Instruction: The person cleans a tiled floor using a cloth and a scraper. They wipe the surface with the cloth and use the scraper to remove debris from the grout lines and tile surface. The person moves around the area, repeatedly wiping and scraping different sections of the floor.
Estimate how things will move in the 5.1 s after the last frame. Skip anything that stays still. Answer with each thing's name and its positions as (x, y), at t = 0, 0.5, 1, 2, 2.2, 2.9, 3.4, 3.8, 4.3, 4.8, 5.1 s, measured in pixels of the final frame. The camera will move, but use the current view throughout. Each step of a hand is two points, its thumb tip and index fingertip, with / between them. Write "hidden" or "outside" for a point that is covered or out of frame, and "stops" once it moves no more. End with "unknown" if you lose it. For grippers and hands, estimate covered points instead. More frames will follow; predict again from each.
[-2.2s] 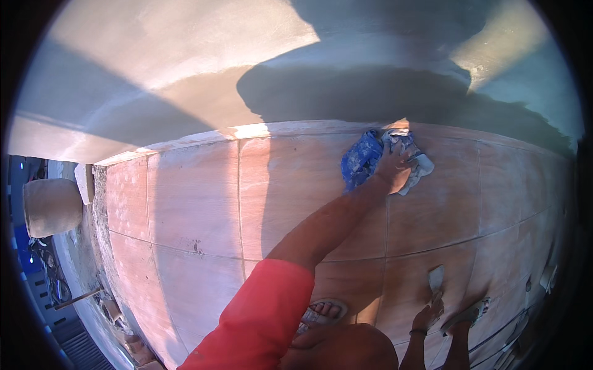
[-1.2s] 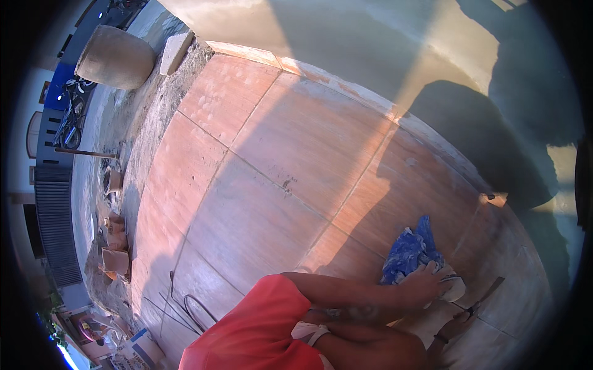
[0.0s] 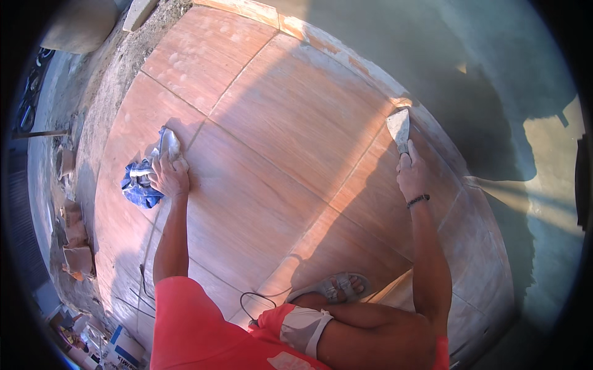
blue and white cloth: (150, 174) (150, 174) (150, 173) (157, 167) (151, 167) (277, 261) (350, 251) (168, 91) (240, 202) (215, 145) (81, 138)
metal scraper with dark handle: (401, 139) (405, 157) (355, 219) (341, 238) (339, 242) (396, 356) (381, 364) (385, 324) (400, 356) (389, 337) (375, 283)
left hand: (175, 164)/(165, 154) (178, 160)/(166, 154) (181, 160)/(167, 155) (195, 174)/(177, 151) (175, 190)/(169, 156) (272, 302)/(306, 294) (364, 283)/(384, 275) (173, 65)/(170, 51) (245, 241)/(265, 222) (235, 175)/(241, 151) (81, 124)/(73, 123)
right hand: (403, 158)/(408, 144) (406, 182)/(412, 169) (347, 246)/(361, 226) (393, 274)/(398, 275) (326, 248)/(341, 247) (375, 361)/(389, 359) outside (363, 340)/(380, 334) (376, 369)/(394, 366) (378, 356)/(393, 350) (351, 310)/(367, 296)

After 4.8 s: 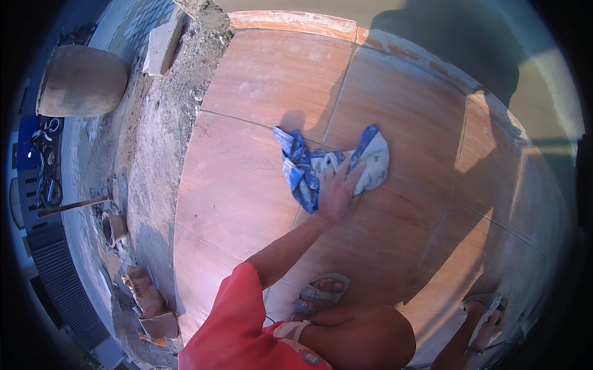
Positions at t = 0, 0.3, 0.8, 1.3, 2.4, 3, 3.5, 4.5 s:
blue and white cloth: (326, 167) (135, 198) (189, 186) (190, 178) (166, 133) (206, 146) (209, 142) (214, 150)
metal scraper with dark handle: (501, 294) (498, 246) (348, 154) (293, 285) (432, 149) (361, 95) (495, 132) (322, 25)
left hand: (354, 192)/(359, 167) (131, 182)/(118, 183) (187, 190)/(174, 172) (199, 175)/(189, 156) (176, 129)/(166, 116) (228, 141)/(216, 122) (231, 142)/(216, 123) (242, 140)/(231, 127)
right hand: (498, 314)/(506, 305) (486, 275)/(494, 258) (354, 186)/(364, 161) (342, 281)/(346, 261) (436, 177)/(441, 160) (365, 124)/(373, 103) (500, 143)/(502, 143) (324, 16)/(331, 17)

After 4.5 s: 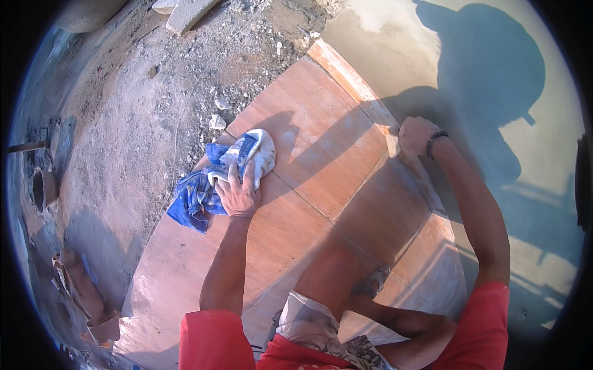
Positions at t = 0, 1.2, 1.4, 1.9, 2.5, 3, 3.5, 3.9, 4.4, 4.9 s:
blue and white cloth: (221, 176) (229, 174) (220, 182) (221, 182) (228, 176) (224, 176) (218, 176) (218, 174) (226, 133) (389, 231)
metal scraper with dark handle: (395, 132) (263, 6) (330, 93) (252, 16) (321, 107) (365, 182) (398, 245) (400, 259) (373, 284) (386, 291)
left hand: (254, 177)/(250, 161) (264, 181)/(262, 161) (257, 185)/(253, 166) (261, 182)/(259, 162) (264, 180)/(262, 160) (256, 180)/(252, 161) (240, 184)/(232, 163) (237, 174)/(228, 156) (240, 137)/(230, 111) (400, 222)/(404, 208)
right hand: (405, 133)/(405, 131) (287, 3)/(292, 6) (342, 83)/(342, 80) (281, 0)/outside (273, 0)/outside (385, 199)/(383, 185) (422, 253)/(417, 243) (408, 276)/(411, 272) (364, 296)/(366, 298) (381, 281)/(378, 278)

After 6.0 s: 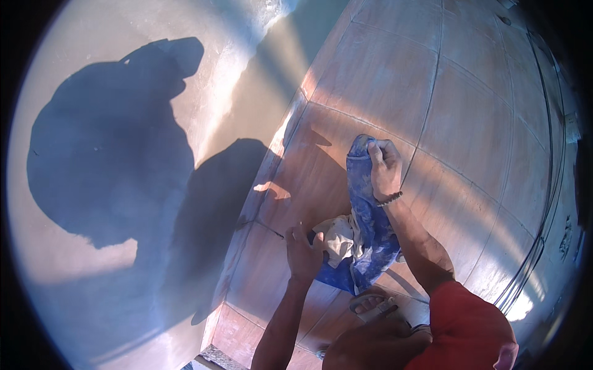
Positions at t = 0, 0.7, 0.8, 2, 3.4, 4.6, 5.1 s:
blue and white cloth: (361, 231) (332, 192) (332, 191) (331, 182) (328, 191) (317, 186) (326, 183)
left hand: (321, 235)/(300, 222) (316, 237)/(294, 214) stops
right hand: (371, 143)/(369, 148) (290, 121)/(288, 117) (289, 121)/(288, 117) (287, 113)/(289, 112) (273, 143)/(278, 138) (312, 96)/(314, 93) (295, 104)/(299, 97)

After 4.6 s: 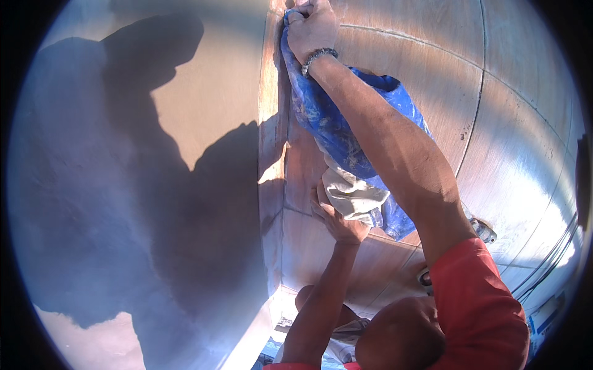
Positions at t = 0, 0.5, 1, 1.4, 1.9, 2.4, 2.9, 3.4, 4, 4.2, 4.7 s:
blue and white cloth: (347, 143) (362, 140) (350, 139) (354, 144) (373, 140) (369, 138) (381, 139) (377, 137) (365, 147) (362, 133) (331, 149)
left hand: (366, 199)/(330, 181) (368, 200)/(329, 183) (368, 198)/(332, 180) (365, 199)/(327, 183) (363, 201)/(329, 184) (366, 195)/(329, 177) (366, 198)/(340, 183) (330, 253)/(309, 247) (329, 263)/(305, 262) (327, 265)/(305, 265) (327, 261)/(305, 260)
right hand: (295, 16)/(295, 12) (271, 38)/(272, 26) (270, 14)/(274, 6) (278, 50)/(279, 36) (269, 97)/(272, 83) (272, 63)/(275, 52) (265, 151)/(264, 141) (279, 117)/(279, 108) (275, 215)/(270, 212) (292, 163)/(295, 155) (281, 228)/(278, 224)

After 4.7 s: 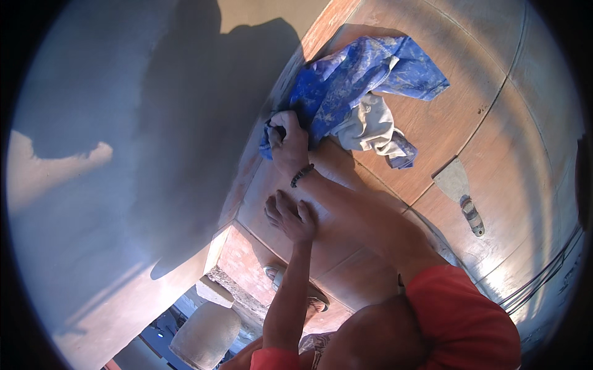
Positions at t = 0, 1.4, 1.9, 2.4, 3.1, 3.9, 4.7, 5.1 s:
blue and white cloth: (352, 92) (369, 115) (321, 127) (310, 145) (316, 139) (304, 194) stops
metal scraper with dark handle: (462, 196) (462, 196) (462, 196) (462, 196) (462, 196) (462, 196) (458, 200) (355, 89)
left hand: (301, 201)/(277, 192) (286, 200)/(276, 194) (282, 209)/(263, 206) (282, 210)/(262, 206) (283, 207)/(263, 205) (286, 206)/(264, 204) (288, 204)/(269, 201) (287, 204)/(268, 202)
right hand: (278, 126)/(278, 117) (358, 11)/(362, 11) (312, 62)/(312, 59) (297, 86)/(296, 82) (275, 114)/(270, 113) (473, 212)/(477, 196) (470, 227)/(458, 199) (369, 103)/(362, 93)

